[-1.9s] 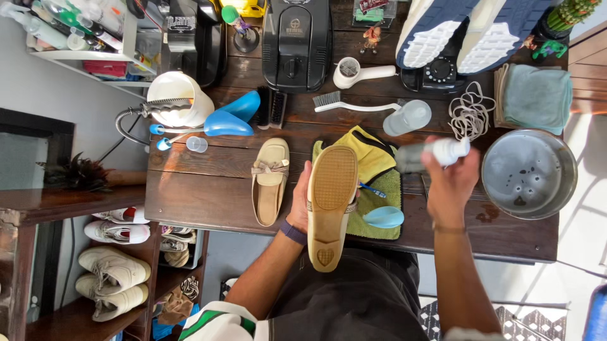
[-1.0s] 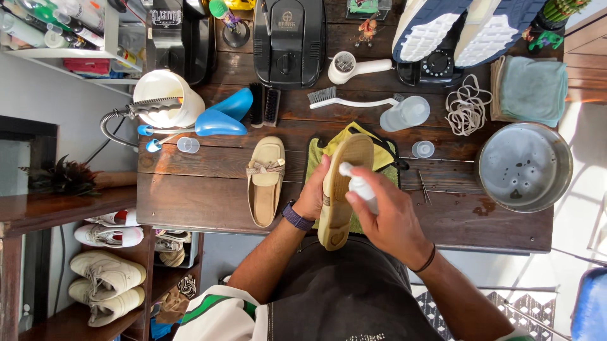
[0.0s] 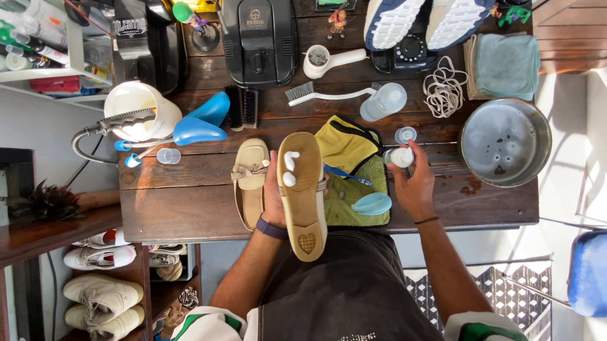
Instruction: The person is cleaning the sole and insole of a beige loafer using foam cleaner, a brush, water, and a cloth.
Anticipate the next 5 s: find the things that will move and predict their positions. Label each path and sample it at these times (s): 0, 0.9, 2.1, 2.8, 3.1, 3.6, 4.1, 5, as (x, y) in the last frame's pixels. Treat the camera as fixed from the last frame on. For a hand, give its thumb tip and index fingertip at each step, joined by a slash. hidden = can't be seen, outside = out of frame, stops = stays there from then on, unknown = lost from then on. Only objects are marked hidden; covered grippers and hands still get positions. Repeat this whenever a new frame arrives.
beige loafer: (303, 195) (306, 200) (330, 254) (332, 256) (334, 250) (335, 251) (328, 257) (339, 252)
blue toothbrush: (345, 175) (369, 184) (368, 203) (370, 197) (383, 176) (376, 187) (362, 211) (384, 179)
left hand: (272, 151)/(316, 160) (282, 149)/(324, 160) (346, 191)/(367, 209) (357, 183)/(369, 209) (341, 188)/(359, 204) (343, 186)/(358, 207) (344, 190)/(355, 213) (357, 192)/(375, 213)
right hand: (390, 163)/(413, 141) (377, 182)/(381, 175) (367, 184)/(385, 197) (355, 176)/(377, 191) (377, 153)/(392, 168) (363, 164)/(381, 182) (349, 192)/(368, 211) (377, 155)/(398, 175)

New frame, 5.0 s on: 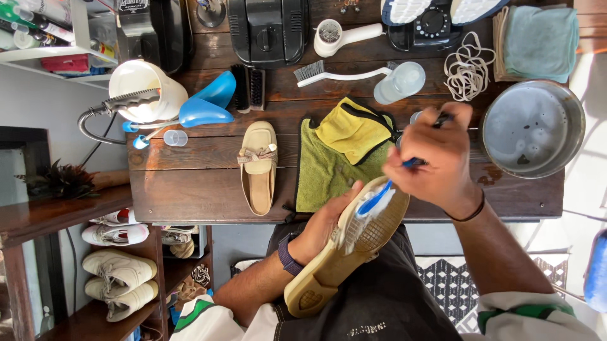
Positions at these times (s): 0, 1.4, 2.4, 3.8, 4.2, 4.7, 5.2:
beige loafer: (347, 244) (344, 239) (338, 239) (335, 235) (340, 234) (339, 236) (334, 233)
blue toothbrush: (396, 177) (405, 169) (379, 197) (386, 194) (407, 168) (422, 167) (374, 211)
left hand: (367, 183)/(386, 205) (351, 179)/(382, 189) (348, 175)/(380, 179) (347, 174)/(381, 186) (336, 173)/(381, 187) (336, 183)/(364, 180) (329, 175)/(363, 178)
right hand: (391, 145)/(413, 167) (409, 138)/(424, 159) (384, 163)/(397, 193) (395, 163)/(401, 186) (421, 146)/(432, 166) (432, 137)/(443, 157) (372, 185)/(384, 207)

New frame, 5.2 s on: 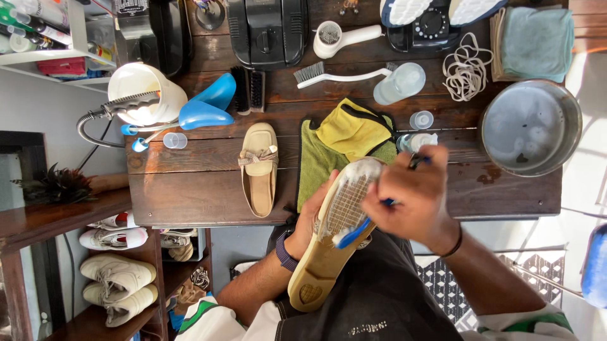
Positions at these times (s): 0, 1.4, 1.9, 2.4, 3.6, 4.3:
beige loafer: (338, 232) (339, 235) (336, 224) (337, 203) (345, 217) (349, 215)
blue toothbrush: (377, 210) (415, 200) (404, 212) (391, 213) (384, 241) (420, 214)
left hand: (332, 174)/(366, 178) (328, 177)/(367, 179) (320, 168)/(353, 167) (302, 158)/(334, 146) (300, 203)/(335, 175) (304, 190)/(344, 170)
right hand: (375, 184)/(387, 206) (423, 162)/(434, 194) (407, 184)/(422, 213) (401, 183)/(408, 213) (397, 207)/(407, 240) (444, 184)/(448, 215)

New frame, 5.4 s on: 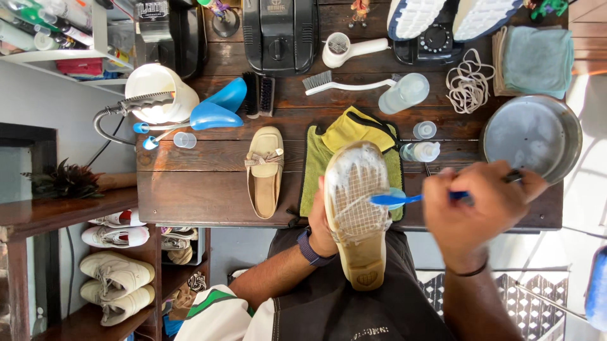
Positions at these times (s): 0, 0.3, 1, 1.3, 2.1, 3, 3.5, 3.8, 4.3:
beige loafer: (358, 213) (362, 217) (369, 217) (369, 217) (368, 216) (373, 219) (370, 224) (362, 225) (368, 214)
blue toothbrush: (427, 197) (426, 200) (401, 204) (411, 200) (410, 184) (399, 180) (378, 195) (362, 214) (433, 136)
left hand: (321, 179)/(356, 167) (324, 183)/(363, 169) (334, 181)/(373, 174) (332, 182)/(380, 172) (335, 181)/(368, 189) (345, 181)/(367, 207) (347, 180)/(357, 205) (342, 174)/(355, 200) (334, 179)/(367, 173)
right hand: (451, 177)/(451, 201) (459, 183)/(455, 205) (432, 174)/(430, 199) (429, 167)/(431, 193) (420, 141)/(433, 175) (424, 142)/(436, 168) (376, 154)/(401, 177) (349, 182)/(370, 201) (457, 93)/(474, 128)

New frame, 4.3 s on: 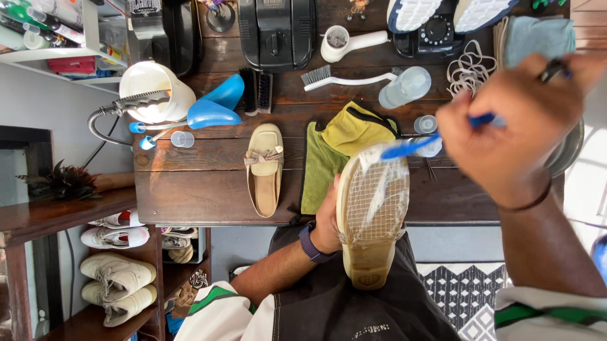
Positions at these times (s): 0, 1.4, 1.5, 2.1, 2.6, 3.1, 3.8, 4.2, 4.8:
blue toothbrush: (441, 135) (458, 164) (442, 188) (436, 186) (415, 176) (416, 175) (443, 165) (428, 168) (404, 185)
left hand: (337, 179)/(370, 173) (334, 190)/(368, 190) (331, 186)/(373, 177) (316, 190)/(380, 180) (325, 197)/(367, 170) (332, 199)/(383, 167) (334, 189)/(374, 168) (344, 189)/(385, 171) (348, 187)/(387, 169)
right hand: (466, 91)/(483, 127) (475, 104)/(507, 148) (446, 131)/(478, 173) (429, 136)/(460, 170) (438, 142)/(450, 173) (456, 141)/(459, 170) (474, 139)/(474, 163) (462, 136)/(460, 162) (424, 151)/(435, 188)

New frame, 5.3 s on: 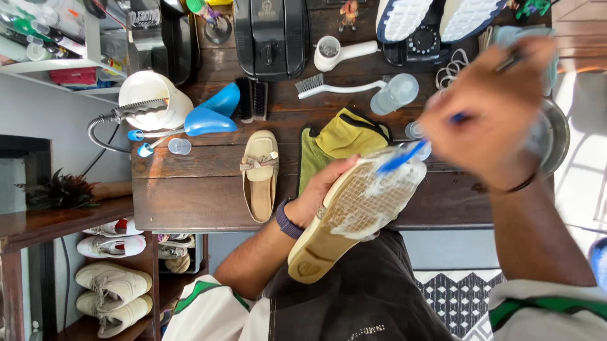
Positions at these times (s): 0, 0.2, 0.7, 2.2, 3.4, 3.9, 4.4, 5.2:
beige loafer: (357, 210) (351, 210) (348, 210) (344, 216) (342, 223) (349, 214) stops
blue toothbrush: (427, 140) (432, 131) (420, 130) (398, 164) (381, 194) (403, 169) (407, 183) (425, 182)
left hand: (355, 158)/(369, 178) (350, 160)/(365, 179) (349, 159)/(366, 175) (319, 169)/(379, 167) (353, 173)/(359, 192) (337, 160)/(383, 168) (337, 160)/(379, 164) (337, 166)/(384, 188)
right hand: (431, 99)/(442, 131) (449, 87)/(469, 115) (429, 90)/(445, 117) (410, 121)/(418, 147) (382, 151)/(400, 182) (416, 132)/(428, 162) (420, 149)/(434, 177) (450, 153)/(452, 170)

